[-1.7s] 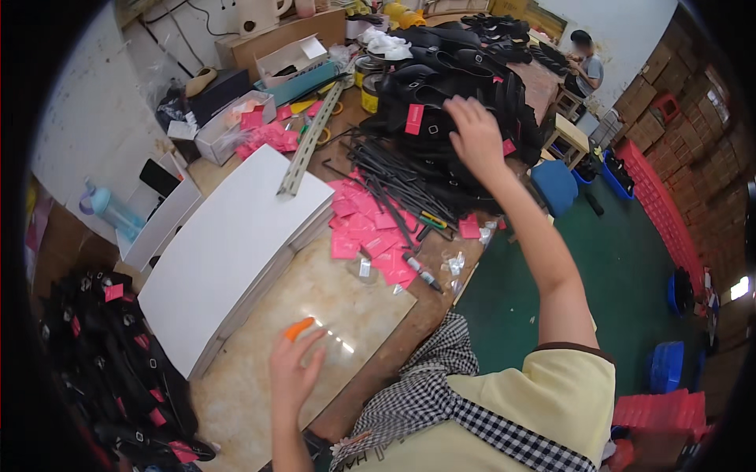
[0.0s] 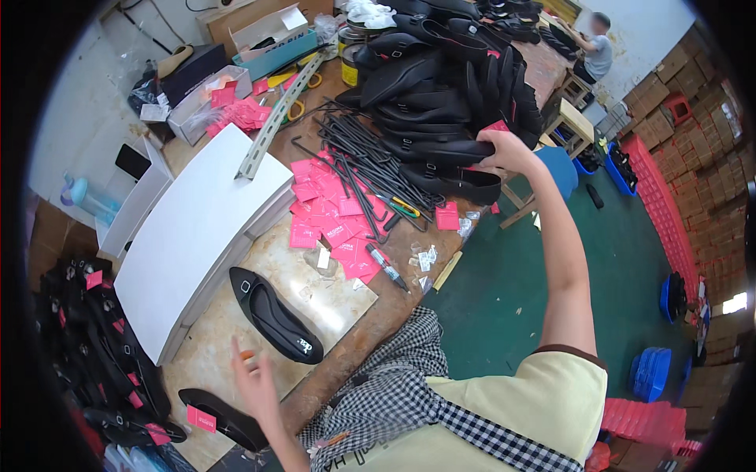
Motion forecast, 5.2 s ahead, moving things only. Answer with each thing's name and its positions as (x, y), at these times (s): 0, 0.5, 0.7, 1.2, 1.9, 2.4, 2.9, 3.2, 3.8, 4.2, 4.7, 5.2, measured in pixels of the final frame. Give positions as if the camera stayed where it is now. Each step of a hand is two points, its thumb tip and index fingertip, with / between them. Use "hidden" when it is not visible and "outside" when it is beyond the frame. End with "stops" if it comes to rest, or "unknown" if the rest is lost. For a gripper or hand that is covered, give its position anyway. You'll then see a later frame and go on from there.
black buckled flat shoe: (275, 315) (275, 315) (275, 315) (273, 324) (264, 334) (264, 334) (264, 334) (264, 334) (264, 334) (264, 334) (264, 334) (259, 341)
black buckled flat shoe: (439, 151) (255, 355) (237, 366) stops
black buckled flat shoe: (402, 78) (402, 78) (402, 78) (385, 90) (272, 320) (272, 320) (279, 304) (285, 313) (269, 316) stops
black buckled flat shoe: hidden hidden (405, 111) (305, 226) (305, 226) (305, 226) (305, 226) (305, 226) (340, 179) (383, 154) stops
white tissue paper sheet: hidden hidden hidden (197, 236) (179, 257) (259, 339) (273, 303) (278, 299) (268, 296) stops
white tissue paper sheet: hidden hidden hidden hidden hidden (190, 254) (190, 254) (190, 254) (198, 233) (221, 250) (260, 374) (231, 323)
left hand: (252, 364)/(224, 345) (260, 380)/(233, 366) (293, 369)/(264, 352) (332, 372)/(316, 370) (185, 258)/(177, 252) (256, 345)/(243, 333) (356, 355)/(343, 357) (355, 353)/(344, 357) (174, 253)/(156, 242) (251, 302)/(254, 300) (232, 349)/(221, 329) (336, 370)/(321, 369)
right hand: (481, 167)/(477, 143) (336, 233)/(324, 224) (442, 108)/(434, 94) (414, 68)/(410, 75) (316, 327)/(303, 301) (292, 357)/(267, 304) (289, 304)/(281, 298) (281, 299)/(270, 268) (387, 207)/(378, 205) (325, 255)/(312, 239) (265, 372)/(223, 339) (257, 331)/(243, 325)

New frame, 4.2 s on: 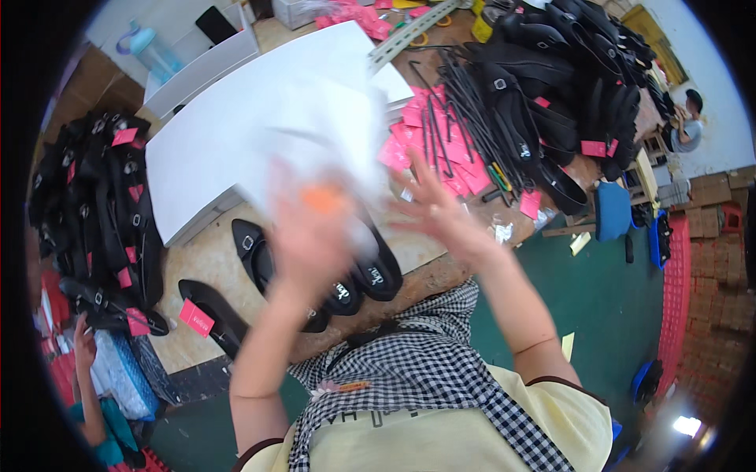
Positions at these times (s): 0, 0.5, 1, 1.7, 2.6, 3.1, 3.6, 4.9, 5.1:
black buckled flat shoe: (338, 287) (338, 287) (297, 253) (279, 245) stops
black buckled flat shoe: (260, 262) (260, 262) (260, 262) (260, 262) (260, 262) (251, 263) (271, 277) (255, 260) (262, 255)
black buckled flat shoe: (374, 260) (374, 260) (374, 260) (336, 236) (340, 228) stops
white tissue paper sheet: (321, 136) (308, 293) (278, 223) (285, 238) stops
white tissue paper sheet: hidden (243, 144) (243, 144) (240, 133) (271, 295) (249, 260) (249, 263) (231, 239) (238, 234)
thin black plastic rod: hidden hidden hidden hidden hidden hidden hidden (230, 275) (248, 264)
left hand: (337, 207)/(340, 205) (280, 253)/(273, 226) (377, 310)/(358, 304) (247, 129)/(231, 105) (233, 270)/(238, 245) (330, 307)/(321, 314) (274, 307)/(247, 290) (247, 304)/(266, 264) (248, 300)/(264, 261)
right hand: (435, 188)/(418, 166) (314, 292)/(282, 239) (305, 241)/(291, 229) (347, 235)/(334, 209) (277, 285)/(243, 258) (267, 279)/(256, 267) (385, 150)/(393, 141) (269, 282)/(265, 264) (289, 275)/(292, 268)

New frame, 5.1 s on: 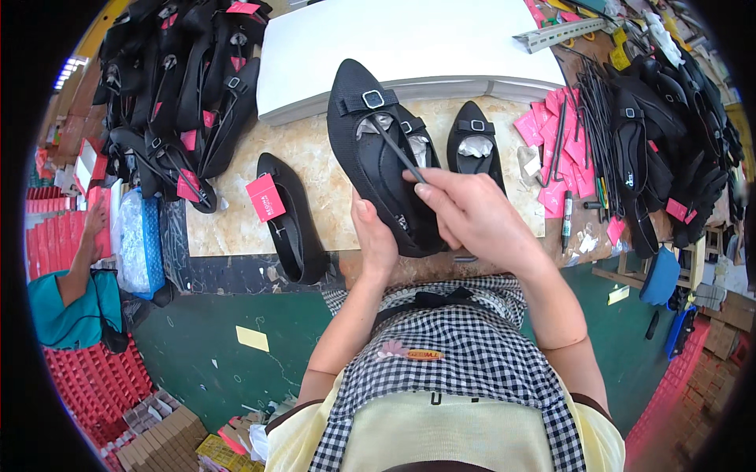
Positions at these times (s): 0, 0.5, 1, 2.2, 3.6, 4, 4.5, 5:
black buckled flat shoe: (418, 144) (418, 144) (418, 144) (428, 160) (406, 181) (406, 181) (406, 181) (346, 181)
black buckled flat shoe: (382, 159) (370, 161) (346, 192) (346, 192) (346, 192) (346, 192) (346, 192) (319, 192)
black buckled flat shoe: (475, 159) (475, 159) (475, 159) (475, 159) (470, 166) (443, 155) (469, 205) (389, 252)
white tissue paper sheet: (475, 146) (475, 146) (475, 146) (475, 146) (466, 125) (439, 125) hidden hidden
white tissue paper sheet: (374, 125) (372, 126) (359, 153) (359, 153) (359, 153) (359, 153) (359, 153) hidden
thin black plastic rod: (398, 151) (383, 149) hidden (347, 204) (347, 204) (347, 204) (347, 204) hidden
thin black plastic rod: hidden (584, 134) (562, 132) (457, 142) (395, 193) (395, 193) (395, 193) hidden
thin black plastic rod: hidden hidden hidden (565, 145) (530, 150) (477, 155) (477, 226) (353, 281)
left hand: (346, 199)/(373, 170) (340, 202)/(374, 173) (413, 199)/(372, 160) (414, 194)/(423, 173) (453, 187)/(467, 179) (429, 179)/(432, 162) (452, 216)/(442, 183) (350, 247)/(343, 221)
right hand: (421, 186)/(420, 182) (402, 197)/(405, 170) (561, 150)/(565, 161) (464, 183)/(464, 161) (529, 198)/(533, 165) (487, 208)/(484, 187) (524, 204)/(516, 183) (483, 204)/(483, 197)

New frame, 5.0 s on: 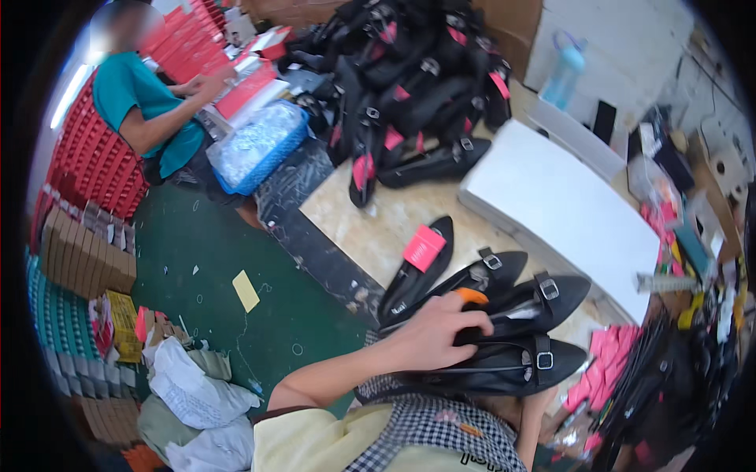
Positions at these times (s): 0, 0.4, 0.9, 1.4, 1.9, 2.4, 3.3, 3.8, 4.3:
black buckled flat shoe with pink tag: (417, 271) (417, 271) (417, 271) (458, 293) (472, 306) (491, 320) (507, 327) stops
black buckled flat shoe: (520, 309) (303, 57) hidden hidden hidden hidden hidden hidden hidden
black buckled flat shoe: (472, 287) (296, 52) hidden hidden hidden hidden hidden hidden hidden
black buckled flat shoe: (502, 366) (309, 76) hidden hidden hidden hidden hidden hidden hidden
black buckled flat shoe with pink tag: hidden hidden hidden hidden (663, 418) (587, 347) (573, 334) stops
black buckled flat shoe with pink tag: hidden hidden hidden hidden hidden hidden (561, 365) (561, 365) (550, 348)
white tissue paper sheet: hidden hidden hidden hidden (575, 223) (575, 223) (596, 269) (525, 380) (541, 339)
left hand: (466, 340)/(480, 323) (294, 51)/(293, 51) (385, 228)/(380, 226) (432, 282)/(432, 264) (441, 294)/(445, 280) (459, 314)/(460, 302) (595, 322)/(592, 312) (569, 340)/(576, 327) (519, 418)/(532, 383)
right hand: (532, 368)/(535, 363) (536, 368)/(537, 357) (593, 400)/(601, 393) (649, 408)/(655, 406) (670, 412)/(670, 411) (542, 366)/(548, 365) (585, 402)/(597, 380) (562, 380)/(593, 354) (548, 355)/(560, 337)

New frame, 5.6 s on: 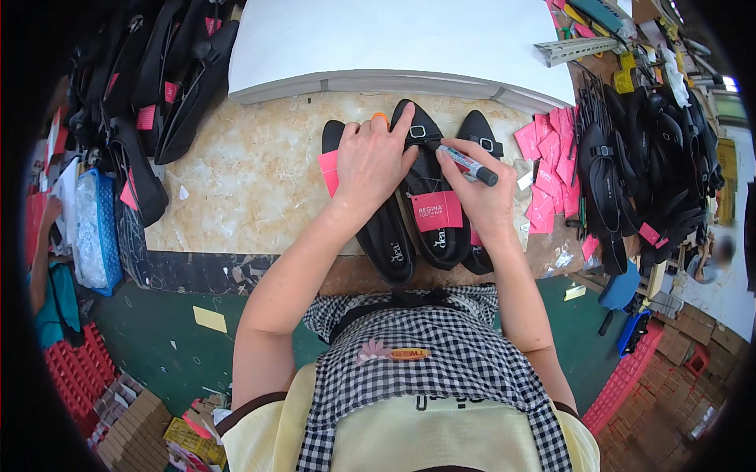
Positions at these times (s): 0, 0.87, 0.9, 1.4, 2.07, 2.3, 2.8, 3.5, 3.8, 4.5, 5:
black buckled flat shoe with pink tag: (430, 185) (428, 186) (428, 185) (426, 185) (445, 194) (445, 194) (445, 194) (410, 169) (413, 178) (416, 167) (416, 167)
white tissue paper sheet: (396, 41) (396, 41) (396, 41) (396, 41) (396, 41) (395, 25) (485, 284) (396, 149) (402, 145) (414, 148) (414, 148)
white tissue paper sheet: hidden hidden hidden hidden hidden hidden (418, 26) (418, 26) (418, 26) (460, 58) (404, 251)
black marker pen: (468, 164) (470, 162) (466, 162) (469, 159) (571, 222) stops
left hand: (408, 148)/(410, 107) (407, 151)/(412, 107) (407, 151)/(411, 107) (409, 150)/(413, 107) (433, 48)/(420, 4) (416, 11)/outside (470, 251)/(466, 228) (461, 266)/(439, 227) (455, 264)/(435, 226) (492, 109)/(476, 80) (382, 205)/(369, 151)
right hand: (441, 159)/(445, 144) (443, 154)/(445, 142) (441, 155)/(443, 142) (440, 152)/(443, 143) (569, 207)/(567, 228) (565, 223)/(577, 218) (492, 222)/(477, 182) (419, 167)/(413, 148) (417, 149)/(426, 111) (483, 195)/(471, 147) (411, 259)/(417, 182)

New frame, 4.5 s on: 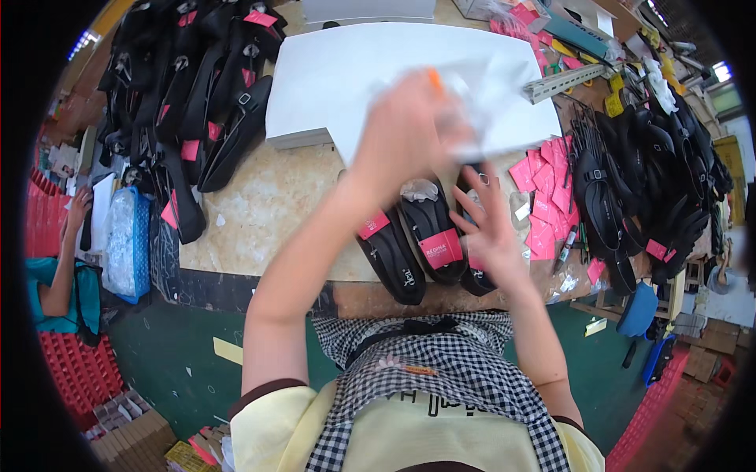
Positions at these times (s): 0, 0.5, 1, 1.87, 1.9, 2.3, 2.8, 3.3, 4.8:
black buckled flat shoe with pink tag: (387, 245) (387, 245) (374, 228) (372, 238) (374, 237) (356, 231) (370, 208) (380, 184) (293, 227)
black buckled flat shoe: (601, 201) (601, 201) (601, 201) (599, 197) (603, 197) (535, 227) stops
black buckled flat shoe with pink tag: (430, 224) (430, 224) (430, 224) (430, 224) (430, 224) (430, 224) (430, 224) (430, 224) (397, 215)
white tissue paper sheet: (418, 190) (418, 190) (418, 190) (418, 190) (418, 190) (418, 190) (418, 190) (418, 190) (401, 184)
white tissue paper sheet: (443, 109) (406, 261) (379, 244) (353, 210) (357, 207) (343, 194) (360, 167) (382, 153) (294, 200)
thin black plastic rod: hidden hidden hidden hidden hidden hidden (603, 198) (412, 187) (283, 238)
left hand: (474, 147)/(459, 125) (388, 226)/(379, 186) (430, 310)/(403, 274) (354, 255)/(340, 229) (354, 253)/(342, 228) (309, 239)/(362, 223) (319, 212)/(385, 210) (334, 212)/(378, 194) (372, 228)/(388, 223)
right hand: (475, 220)/(464, 182) (415, 274)/(415, 208) (385, 234)/(380, 220) (597, 220)/(603, 220) (599, 221)/(604, 223) (558, 232)/(557, 230) (595, 210)/(601, 209) (447, 228)/(436, 219) (485, 260)/(484, 233)

